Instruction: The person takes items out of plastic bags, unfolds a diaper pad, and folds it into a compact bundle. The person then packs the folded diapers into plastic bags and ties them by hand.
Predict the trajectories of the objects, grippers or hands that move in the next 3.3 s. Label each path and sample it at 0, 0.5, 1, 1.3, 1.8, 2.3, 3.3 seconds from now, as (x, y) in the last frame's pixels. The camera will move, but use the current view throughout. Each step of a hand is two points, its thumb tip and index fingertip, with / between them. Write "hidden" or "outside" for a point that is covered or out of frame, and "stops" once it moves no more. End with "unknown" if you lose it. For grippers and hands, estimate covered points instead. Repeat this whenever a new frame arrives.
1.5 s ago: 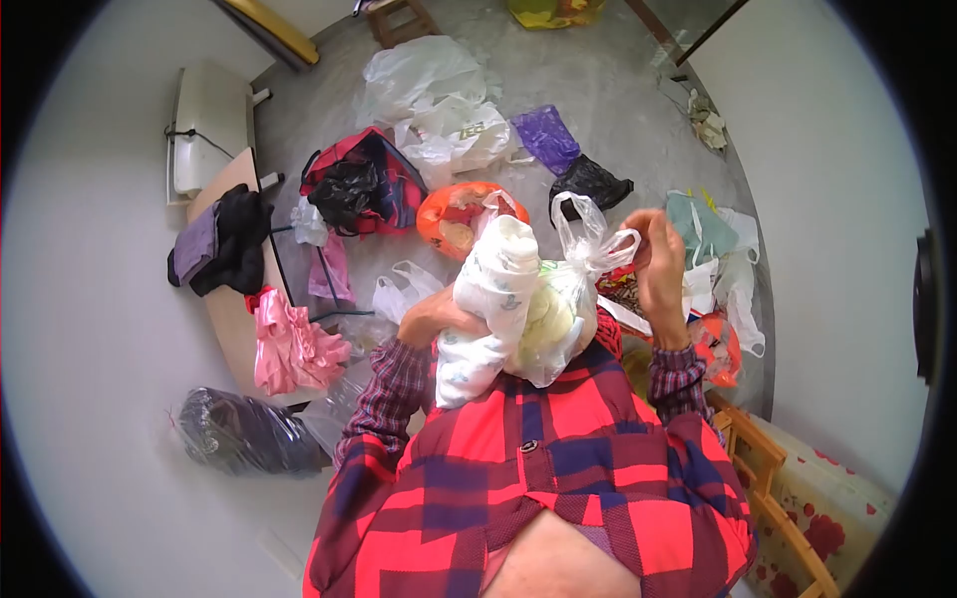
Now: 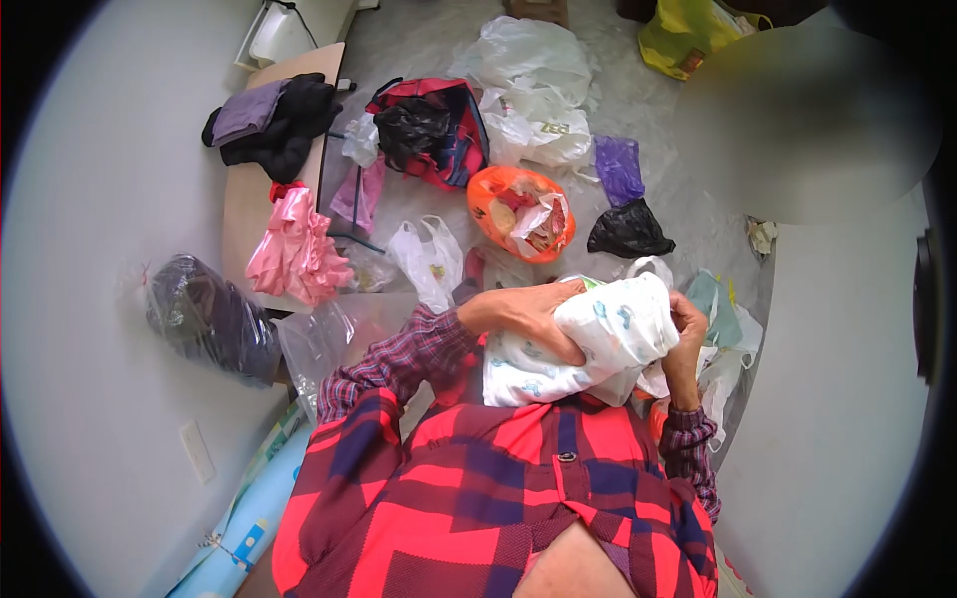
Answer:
folded white patterned diaper pad: (583, 341) (436, 271) (267, 270) (286, 255) stops
clear plastic bag of diapers: (625, 374) (574, 328) (480, 293) (438, 269) (439, 218) (479, 236) (534, 223)
left hand: (578, 368)/(604, 328) (440, 270)/(458, 251) (273, 265)/(263, 280) (300, 255)/(290, 262) (428, 223)/(437, 211) (494, 249)/(501, 236) (490, 241)/(493, 232)
right hand: (654, 312)/(654, 314) (641, 308)/(623, 291) (537, 270)/(523, 262) (481, 271)/(476, 265) (474, 231)/(479, 228) (526, 237)/(526, 232) (521, 246)/(528, 241)

